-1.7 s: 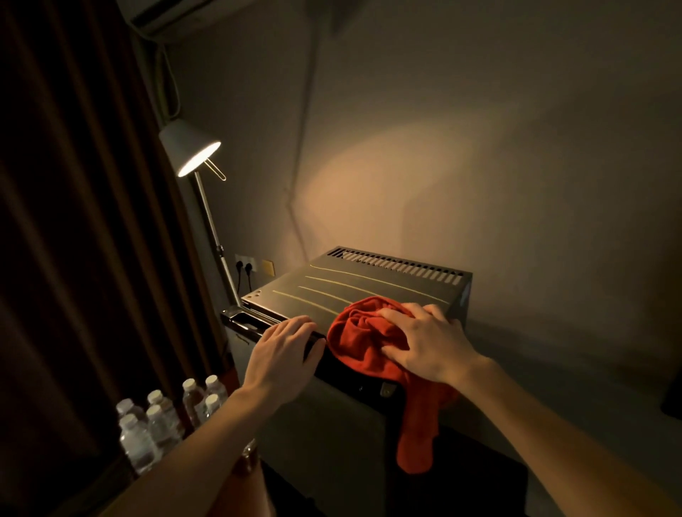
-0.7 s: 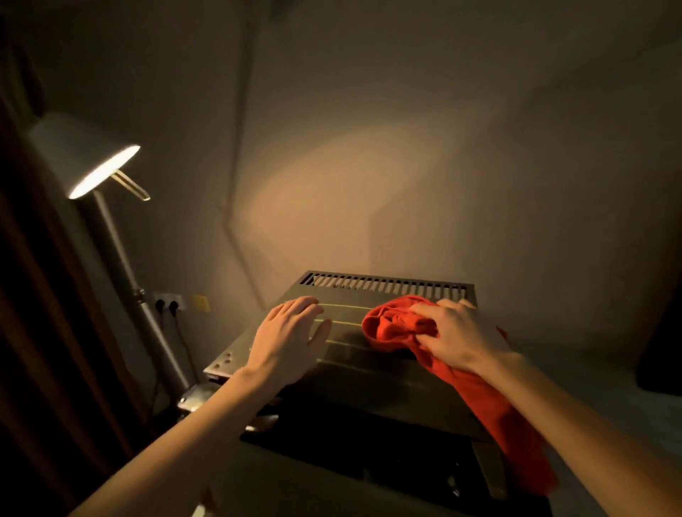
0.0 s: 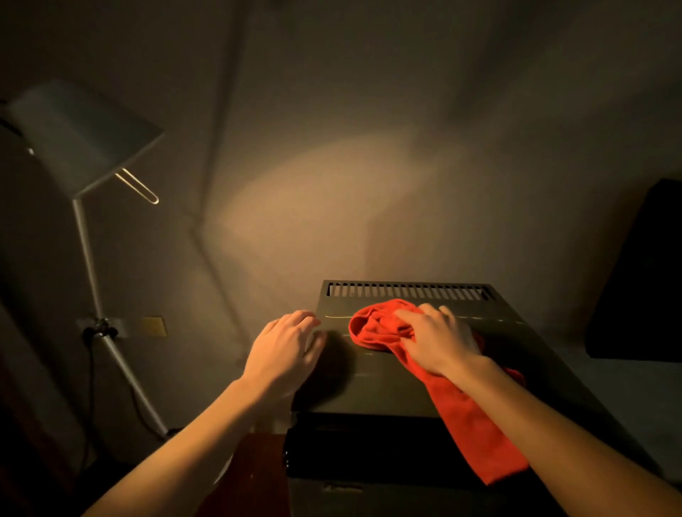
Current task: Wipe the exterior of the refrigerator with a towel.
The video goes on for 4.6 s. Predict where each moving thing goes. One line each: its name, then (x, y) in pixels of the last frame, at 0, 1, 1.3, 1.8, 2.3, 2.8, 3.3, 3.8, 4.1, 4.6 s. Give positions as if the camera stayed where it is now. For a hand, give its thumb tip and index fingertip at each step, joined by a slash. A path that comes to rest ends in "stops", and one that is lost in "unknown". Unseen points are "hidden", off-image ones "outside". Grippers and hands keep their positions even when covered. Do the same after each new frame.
red towel: (426, 368) (367, 365) (342, 391) (523, 366) (387, 323) (434, 338) (360, 330) (370, 351) (354, 362) (255, 421)
left hand: (325, 334)/(319, 328) (302, 328)/(303, 317) (300, 321)/(300, 316) (353, 321)/(351, 306) (330, 311)/(323, 302) (346, 315)/(340, 307) (312, 340)/(300, 329) (318, 356)/(306, 345) (279, 366)/(271, 363) (209, 424)/(227, 400)
right hand: (399, 339)/(396, 313) (339, 342)/(340, 325) (311, 361)/(318, 332) (504, 321)/(507, 305) (368, 313)/(368, 301) (407, 316)/(404, 298) (334, 328)/(316, 316) (358, 374)/(342, 320) (354, 376)/(335, 328) (246, 435)/(240, 373)

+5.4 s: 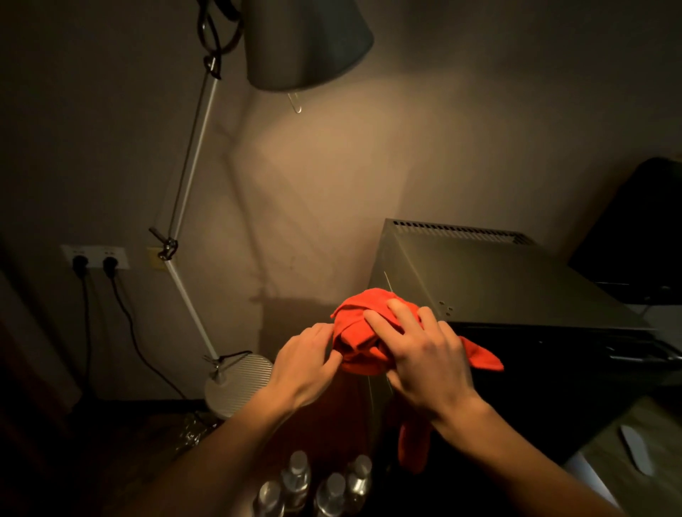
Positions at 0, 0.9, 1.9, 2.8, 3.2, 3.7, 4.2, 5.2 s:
red towel: (389, 341) (398, 380) (381, 327) (381, 319) (372, 380) (361, 345) (367, 388) (390, 355)
left hand: (339, 351)/(338, 334) (337, 383)/(346, 341) (343, 364)/(345, 332) (339, 354)/(336, 327) (332, 363)/(329, 336) (336, 365)/(332, 337) (335, 373)/(331, 344) (350, 382)/(351, 347)
right hand: (396, 381)/(374, 318) (398, 389)/(391, 366) (376, 311)/(388, 312) (365, 311)/(369, 306) (356, 369)/(363, 361) (358, 306)/(351, 293) (358, 378)/(355, 368) (384, 347)/(394, 351)

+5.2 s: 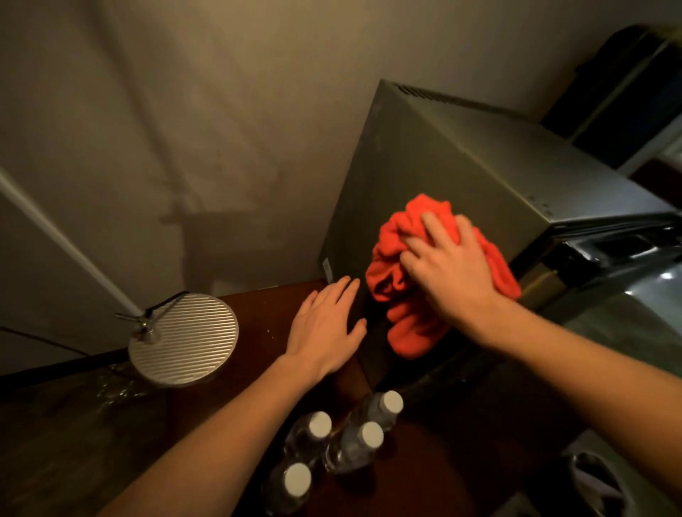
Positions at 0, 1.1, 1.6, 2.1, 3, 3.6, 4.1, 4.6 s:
red towel: (424, 275) (470, 315) (515, 325) (435, 390) (535, 320) (433, 377) (451, 393) outside
left hand: (365, 315)/(356, 271) (396, 325)/(387, 275) (408, 353)/(399, 297) (386, 364)/(373, 317) (420, 347)/(409, 297) (390, 361)/(379, 317) (404, 366)/(390, 318) (449, 448)/(431, 380)
right hand: (421, 267)/(422, 268) (458, 306)/(453, 303) (505, 336)/(498, 324) (403, 414)/(379, 385) (527, 319)/(510, 310) (399, 409)/(375, 380) (428, 418)/(409, 395) (517, 496)/(489, 456)

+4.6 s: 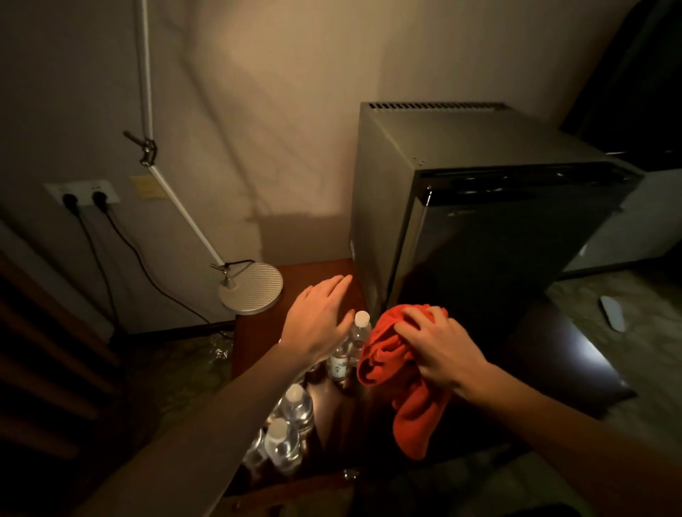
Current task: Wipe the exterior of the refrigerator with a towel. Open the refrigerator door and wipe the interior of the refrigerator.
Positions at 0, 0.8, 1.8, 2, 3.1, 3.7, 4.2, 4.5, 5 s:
red towel: (407, 373) (395, 388) (440, 332) (425, 319) (392, 303) (406, 338) (404, 370) (429, 382) (475, 379)
black mini refrigerator door: (501, 261) (501, 261) (501, 261) (501, 261) (515, 259) (548, 309) (536, 307) (560, 323) (630, 345)
left hand: (354, 308)/(348, 271) (359, 315)/(347, 282) (451, 298)/(424, 283) (431, 301)/(413, 282) (411, 283)/(387, 257) (429, 316)/(407, 281) (430, 352)/(408, 317) (453, 368)/(432, 332) (499, 368)/(483, 335)
right hand: (413, 356)/(395, 328) (391, 369)/(372, 349) (424, 332)/(426, 261) (448, 291)/(440, 237) (447, 210)/(460, 195) (517, 275)/(535, 239) (464, 383)/(471, 368) (486, 410)/(492, 384) (511, 401)/(528, 352)

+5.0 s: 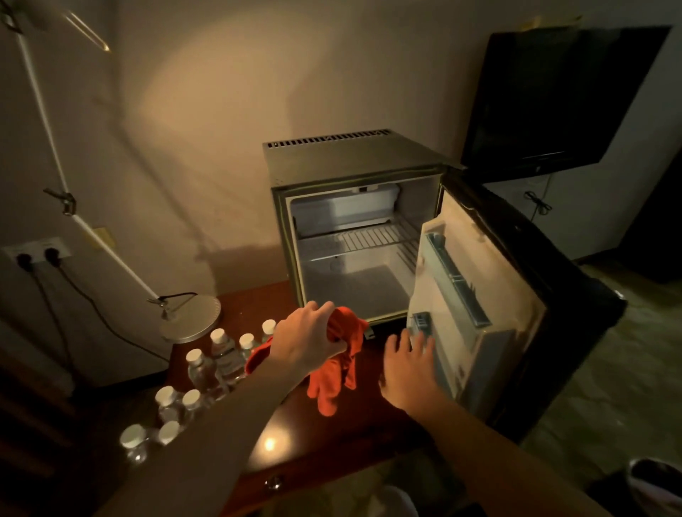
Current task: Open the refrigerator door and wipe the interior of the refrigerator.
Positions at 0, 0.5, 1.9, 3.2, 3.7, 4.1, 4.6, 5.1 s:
red towel: (328, 354) (380, 325) (410, 341) (362, 376) (353, 365) (315, 323) (322, 325) (322, 314)
black mini refrigerator door: (496, 314) (546, 301) (548, 282) (492, 292) stops
left hand: (348, 341)/(335, 315) (396, 314)/(385, 287) (416, 333)/(403, 318) (328, 354)/(313, 330) (318, 354)/(304, 333) (315, 350)/(308, 334) (317, 350)/(309, 331) (313, 336)/(301, 312)
right hand: (380, 375)/(395, 329) (459, 349)/(464, 334) (466, 335)/(471, 318) (352, 374)/(338, 346) (332, 358)/(337, 340) (318, 346)/(299, 328) (309, 330)/(303, 320) (305, 317)/(295, 302)

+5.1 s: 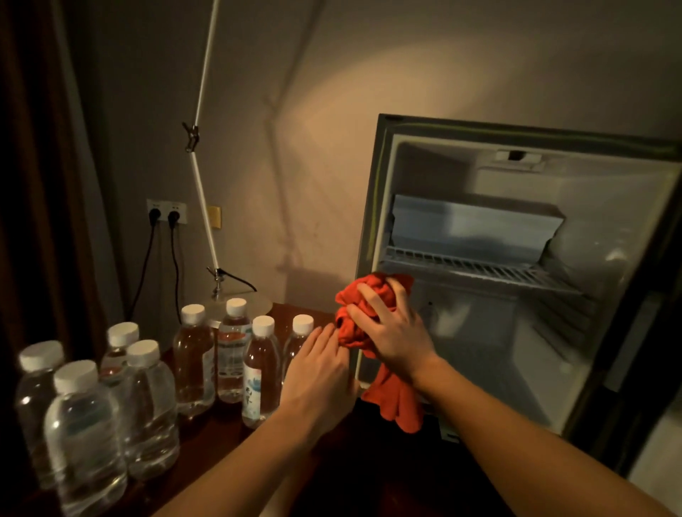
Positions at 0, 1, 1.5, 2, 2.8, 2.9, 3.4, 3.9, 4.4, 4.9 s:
red towel: (384, 343) (391, 200) (389, 217) (467, 204) (574, 232) (601, 244) (602, 255) (596, 272) (560, 374) (547, 412)
left hand: (357, 371)/(354, 326) (379, 323)/(376, 274) (377, 331)/(377, 285) (393, 349)/(387, 308) (417, 358)/(421, 309) (418, 358)/(424, 311) (430, 366)/(435, 322) (444, 365)/(443, 323) (448, 384)/(449, 345) (439, 406)/(440, 362)
right hand: (356, 334)/(351, 308) (394, 169)/(387, 137) (386, 180)/(377, 160) (463, 155)/(473, 124) (581, 183)/(599, 139) (607, 194)/(636, 143) (626, 214)/outside (628, 214)/outside (569, 345)/(650, 315) (557, 380)/(629, 348)

